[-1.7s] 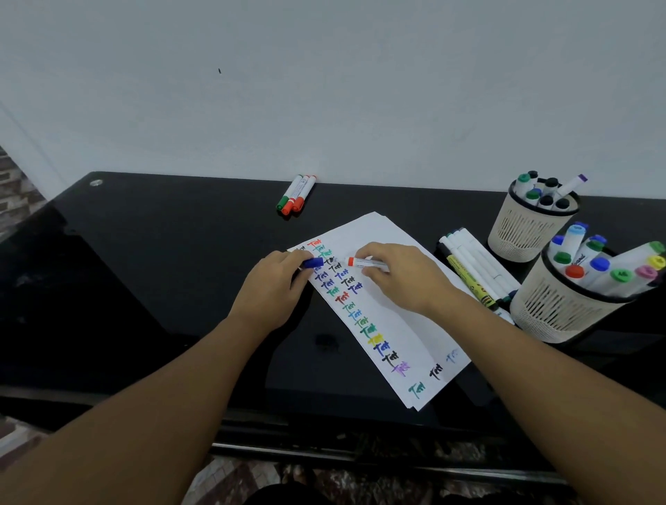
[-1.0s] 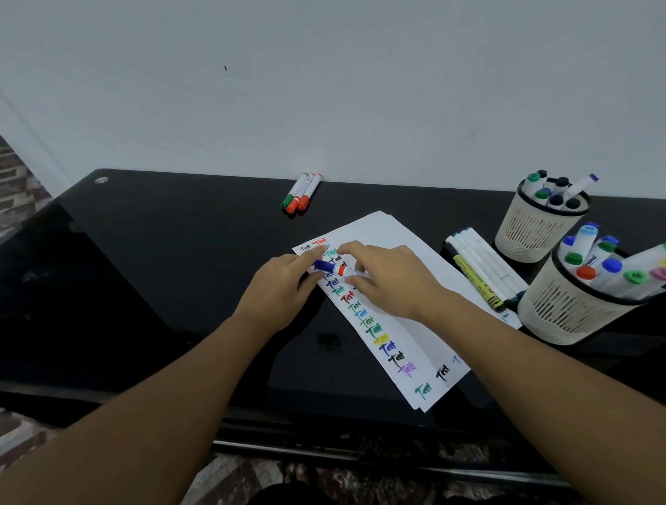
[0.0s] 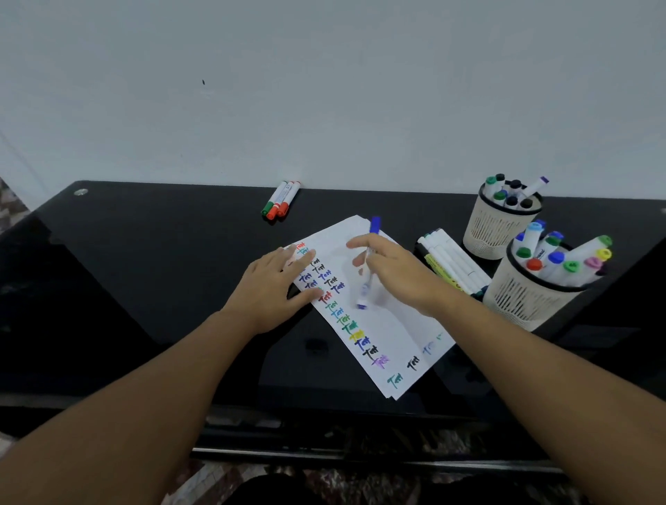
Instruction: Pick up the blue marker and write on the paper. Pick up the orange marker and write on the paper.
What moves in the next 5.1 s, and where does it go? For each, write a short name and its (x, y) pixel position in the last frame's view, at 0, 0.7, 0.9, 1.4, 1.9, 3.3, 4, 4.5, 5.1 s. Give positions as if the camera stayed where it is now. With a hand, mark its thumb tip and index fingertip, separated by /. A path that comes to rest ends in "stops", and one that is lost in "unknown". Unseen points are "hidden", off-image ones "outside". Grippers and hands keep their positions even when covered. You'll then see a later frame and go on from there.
blue-capped white marker: (368, 263) (485, 148) (556, 130) (546, 167) (539, 198) hidden (536, 201) stops
orange-capped white marker: (289, 199) (289, 199) (289, 199) (289, 199) (289, 199) (288, 198) (317, 225) (328, 267) (361, 265)
left hand: (320, 288)/(310, 248) (334, 305)/(320, 266) (333, 305)/(320, 266) (334, 305)/(320, 266) (335, 305)/(320, 266) (313, 284)/(300, 258) (306, 273)/(291, 243) (299, 273)/(297, 253) (299, 278)/(296, 269)
right hand: (367, 261)/(347, 248) (467, 154)/(480, 152) (538, 133)/(553, 134) (533, 162)/(546, 170) (522, 176)/(533, 174) (297, 215)/(280, 202) (311, 222)/(310, 221) (309, 265)/(308, 257) (360, 251)/(339, 261)

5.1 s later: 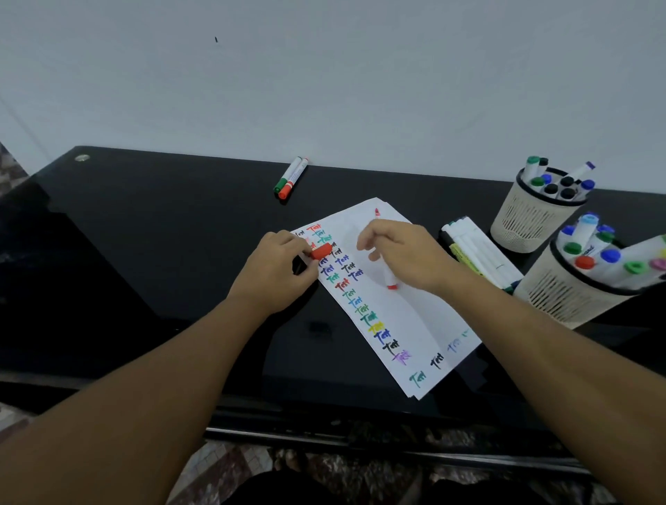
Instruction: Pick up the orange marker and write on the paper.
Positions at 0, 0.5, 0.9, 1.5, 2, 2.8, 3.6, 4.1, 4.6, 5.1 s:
orange-capped white marker: (385, 252) (420, 250) (416, 265) (404, 270) (406, 271) (413, 268) (409, 269) (418, 265) (393, 268) (401, 257)
left hand: (315, 262)/(311, 253) (325, 264)/(334, 249) (343, 279)/(336, 253) (342, 279)/(334, 254) (342, 280)/(334, 255) (342, 278)/(334, 253) (342, 279)/(335, 254) (333, 272)/(325, 234) (325, 260)/(323, 247) (329, 263)/(335, 252)
right hand: (383, 237)/(361, 247) (397, 250)/(381, 252) (382, 264)/(381, 266) (374, 272)/(371, 280) (378, 272)/(377, 285) (385, 269)/(384, 280) (384, 269)/(386, 286) (390, 264)/(386, 264) (399, 284)/(381, 241) (389, 261)/(395, 244)

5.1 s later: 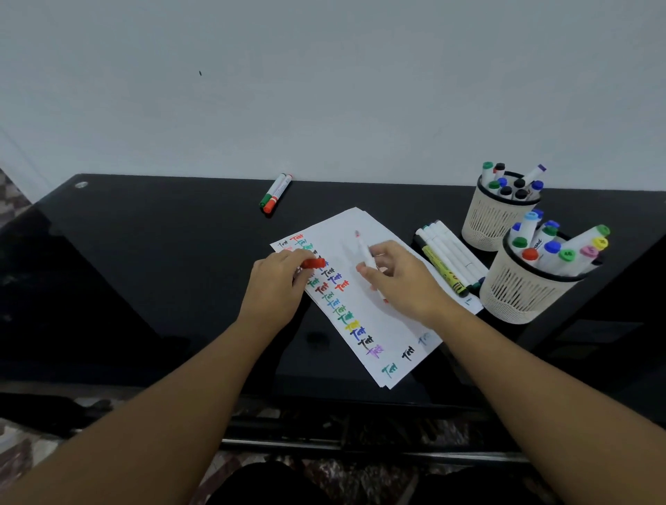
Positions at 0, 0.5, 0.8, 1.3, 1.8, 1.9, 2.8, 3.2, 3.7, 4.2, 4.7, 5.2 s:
orange-capped white marker: (368, 258) (357, 269) (352, 272) (364, 269) (373, 271) (374, 270) (414, 218) (507, 132) (543, 134) (529, 178) (530, 183) (530, 188)
left hand: (307, 269)/(312, 258) (315, 271)/(319, 259) (315, 274)/(320, 262) (327, 279)/(312, 261) (327, 280)/(313, 261) (327, 280)/(313, 261) (349, 302)/(337, 261) (349, 303)/(337, 263) (350, 303)/(338, 263) (352, 302)/(338, 263) (353, 303)/(339, 263) (312, 278)/(293, 250)
right hand: (361, 264)/(367, 248) (363, 270)/(349, 258) (350, 267)/(341, 256) (356, 265)/(337, 238) (361, 272)/(348, 249) (363, 272)/(351, 244) (404, 220)/(413, 216) (501, 129)/(503, 133) (537, 132)/(549, 136) (525, 155)/(536, 155) (469, 149)/(472, 155) (332, 236)/(328, 228)

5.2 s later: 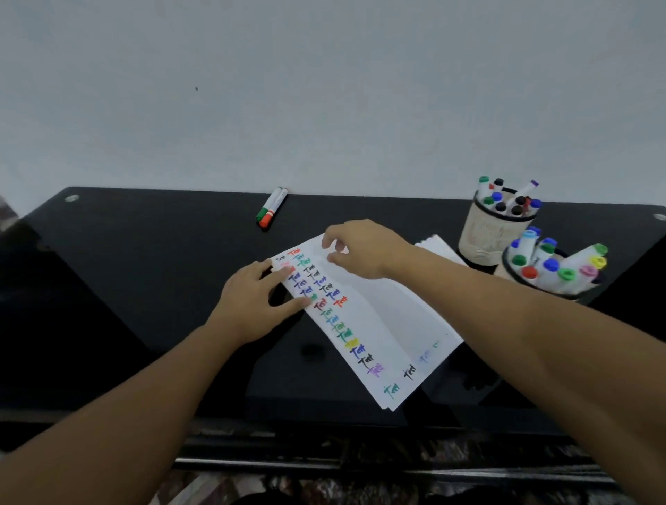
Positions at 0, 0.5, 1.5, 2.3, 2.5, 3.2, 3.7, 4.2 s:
orange marker with red lettering: (274, 207) (269, 209) (316, 258) (323, 281) (338, 268) (385, 264) (384, 290) (381, 291)
left hand: (308, 296)/(288, 267) (302, 298)/(287, 271) (298, 294)/(284, 269) (286, 287)/(289, 275) (285, 286)/(286, 276) (315, 306)/(317, 285) stops
right hand: (328, 253)/(323, 244) (288, 231)/(257, 215) (307, 254)/(304, 250) (298, 285)/(313, 283) (330, 268)/(317, 260) (362, 272)/(352, 273) (355, 297)/(355, 301) (352, 298)/(352, 305)

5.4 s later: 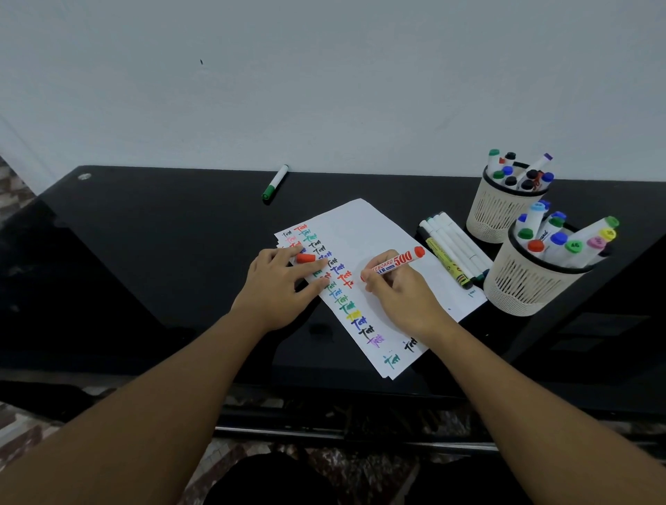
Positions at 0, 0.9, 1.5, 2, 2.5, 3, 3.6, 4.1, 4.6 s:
orange marker with red lettering: (393, 263) (393, 263) (402, 262) (383, 261) (368, 268) (351, 264) (363, 262) (384, 261) (403, 232)
left hand: (322, 278)/(323, 259) (323, 278)/(323, 259) (314, 269)/(299, 223) (306, 262)/(307, 251) (306, 260)/(309, 247) (312, 268)/(316, 257) (328, 274)/(313, 249) (332, 277)/(313, 254) (341, 284)/(320, 254)
right hand: (366, 269)/(367, 274) (368, 267)/(370, 272) (377, 257)/(374, 252) (381, 258)/(370, 232) (360, 269)/(353, 259) (347, 265)/(339, 252) (359, 261)/(335, 230) (374, 250)/(353, 245) (391, 227)/(391, 239)

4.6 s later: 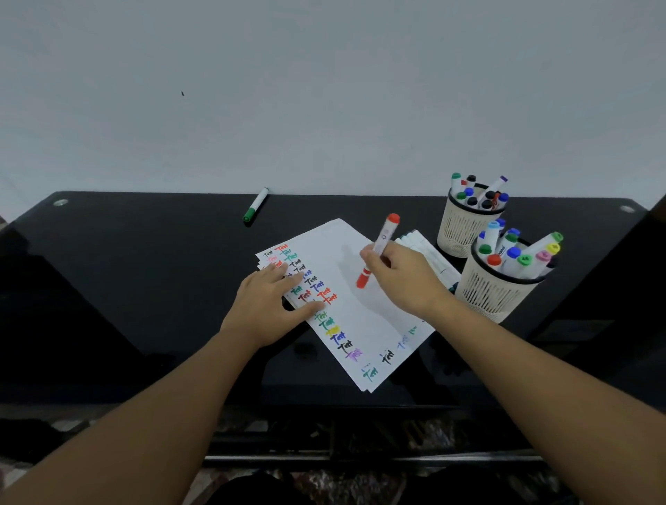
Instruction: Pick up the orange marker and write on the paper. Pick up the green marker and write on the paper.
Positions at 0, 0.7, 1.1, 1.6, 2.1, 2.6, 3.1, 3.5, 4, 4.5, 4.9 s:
orange marker with red lettering: (378, 250) (495, 145) (501, 164) (484, 179) (482, 188) stops
green-capped white marker: (256, 204) (256, 204) (256, 204) (256, 204) (256, 204) (256, 204) (256, 204) (256, 204) (264, 203) (310, 264) (318, 279)
left hand: (320, 302)/(300, 273) (320, 304)/(301, 272) (321, 304)/(301, 272) (323, 305)/(302, 272) (322, 304)/(302, 272) (323, 302)/(301, 271) (311, 296)/(295, 274) (271, 234)/(261, 225) (252, 214)/(248, 213) (288, 269)/(289, 261) (302, 286)/(306, 271)
right hand: (365, 246)/(366, 257) (482, 144)/(496, 147) (488, 164)/(505, 162) (477, 167)/(491, 164) (479, 175)/(482, 175) (349, 203)/(352, 206) (324, 274)/(326, 249) (324, 274)/(327, 248) (323, 273)/(325, 247) (325, 273)/(330, 245) (315, 280)/(312, 272)

